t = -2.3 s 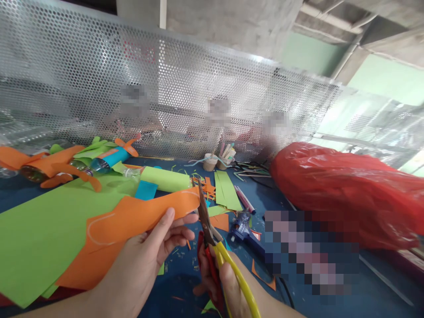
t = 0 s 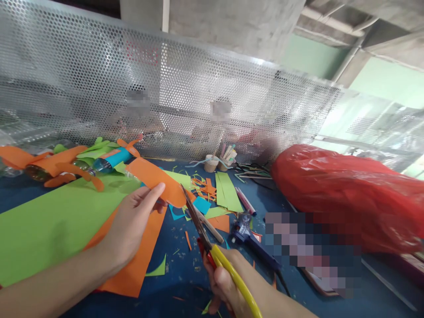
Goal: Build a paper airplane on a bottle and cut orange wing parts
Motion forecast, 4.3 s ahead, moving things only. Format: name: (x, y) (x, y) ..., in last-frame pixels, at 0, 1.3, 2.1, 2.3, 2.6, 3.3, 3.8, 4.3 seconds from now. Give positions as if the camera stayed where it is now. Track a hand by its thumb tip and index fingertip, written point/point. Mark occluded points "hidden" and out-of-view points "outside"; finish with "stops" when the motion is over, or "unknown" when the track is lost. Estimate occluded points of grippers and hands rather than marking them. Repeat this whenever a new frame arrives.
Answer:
scissors with yellow and red handles: (208, 246) (208, 247) (207, 248) (207, 248) (208, 249) (207, 249) (208, 245) (233, 229)
orange paper wing strip: (158, 183) (162, 179) (165, 184) (167, 187) (165, 186) (167, 191) (167, 190) (189, 215)
left hand: (169, 184)/(165, 199) (175, 194)/(170, 214) (174, 194)/(171, 211) (175, 194)/(171, 212) (174, 193)/(171, 212) (173, 191)/(169, 212) (174, 192)/(173, 207) (196, 224)/(196, 232)
right hand: (215, 266)/(212, 281) (220, 281)/(213, 281) (216, 278)/(211, 280) (217, 278)/(208, 279) (216, 280)/(211, 281) (213, 283)/(214, 282) (212, 271)/(212, 277) (199, 245)/(217, 245)

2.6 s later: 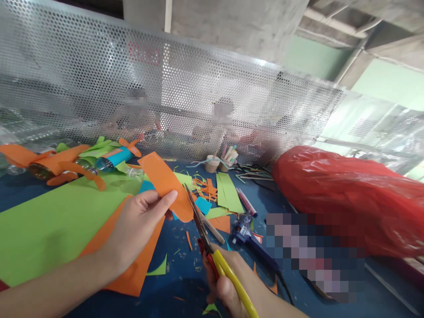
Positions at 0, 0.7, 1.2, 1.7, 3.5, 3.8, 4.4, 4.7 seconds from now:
scissors with yellow and red handles: (209, 249) (208, 250) (210, 246) (234, 229) (213, 250) (214, 254) stops
orange paper wing strip: (167, 185) (168, 191) (169, 190) (190, 215) (188, 255) (191, 259) (200, 261) (201, 261)
left hand: (176, 193)/(173, 212) (175, 192)/(171, 212) (175, 192)/(175, 207) (197, 224)/(198, 233) (195, 208)/(195, 214) (195, 218)/(197, 224) (199, 223)/(195, 235) (198, 219)/(196, 231)
right hand: (218, 281)/(213, 281) (215, 284)/(215, 282) (213, 271)/(213, 278) (200, 246)/(218, 245) (226, 275)/(199, 282) (221, 286)/(201, 280) (216, 281)/(192, 270) (217, 281)/(197, 275)

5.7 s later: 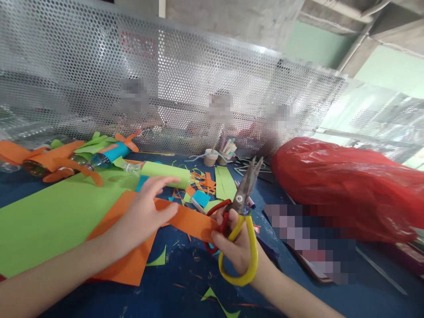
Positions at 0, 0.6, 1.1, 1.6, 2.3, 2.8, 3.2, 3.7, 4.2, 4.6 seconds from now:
scissors with yellow and red handles: (237, 215) (225, 223) (214, 232) (212, 242) stops
orange paper wing strip: (187, 221) (184, 233) (190, 232) (177, 244) (170, 246) (177, 249) (188, 250) (197, 251) stops
left hand: (182, 203)/(181, 187) (191, 203)/(187, 201) (193, 205)/(189, 199) (195, 206)/(194, 206) (196, 208)/(195, 210) (194, 208)/(195, 208) (198, 210)/(201, 210) (197, 214)/(200, 216) (197, 211)/(201, 212) (198, 211)/(202, 212)

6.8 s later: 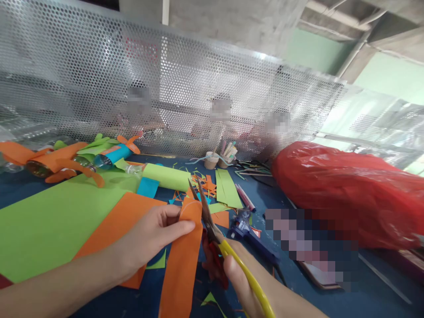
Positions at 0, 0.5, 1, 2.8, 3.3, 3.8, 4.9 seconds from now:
orange paper wing strip: (183, 256) (168, 243) (162, 232) (157, 203) (147, 205) (145, 205) (156, 190)
left hand: (201, 222)/(200, 231) (195, 216)/(196, 223) (192, 211)/(191, 217) (179, 202)/(179, 231) (180, 201)/(174, 232) (185, 200)/(177, 233) (173, 195)/(169, 218)
right hand: (221, 253)/(212, 267) (221, 249)/(219, 268) (219, 242)/(221, 266) unknown

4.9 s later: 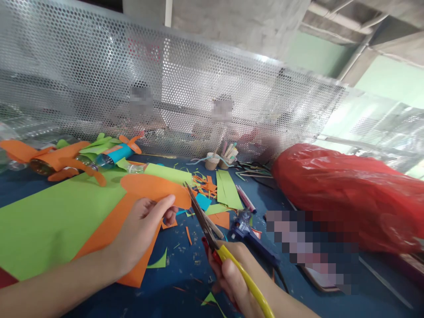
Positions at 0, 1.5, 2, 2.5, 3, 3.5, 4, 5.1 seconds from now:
scissors with yellow and red handles: (215, 246) (212, 245) (213, 244) (214, 245) (215, 247) (215, 246) (219, 229) (240, 217)
orange paper wing strip: (158, 190) (165, 183) (165, 185) (167, 186) (169, 188) (169, 190) (175, 195) (184, 226)
left hand: (175, 194)/(171, 218) (183, 196)/(183, 206) (184, 199)/(186, 211) (183, 198)/(184, 213) (185, 197)/(184, 207) (185, 197)/(184, 208) (194, 210)/(197, 219) (194, 222)/(189, 220)
right hand: (223, 256)/(224, 277) (219, 267)/(217, 277) (221, 267)/(219, 276) (220, 263)/(222, 275) (218, 267)/(225, 274) (216, 268)/(224, 274) (201, 250)/(214, 253) (215, 219)/(218, 220)

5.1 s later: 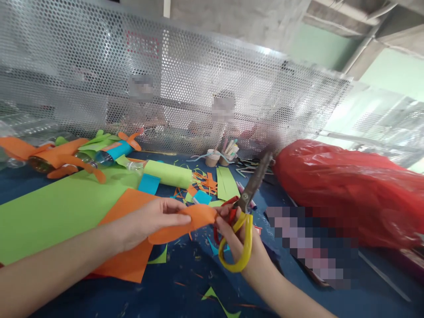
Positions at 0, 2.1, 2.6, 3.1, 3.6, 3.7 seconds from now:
scissors with yellow and red handles: (240, 213) hidden (209, 246) stops
orange paper wing strip: (184, 223) (178, 188) stops
left hand: (194, 218)/(189, 217) (180, 186)/(179, 194) (179, 188)/(179, 192) (179, 188)/(181, 189) (179, 186)/(180, 184) (178, 186)/(180, 185)

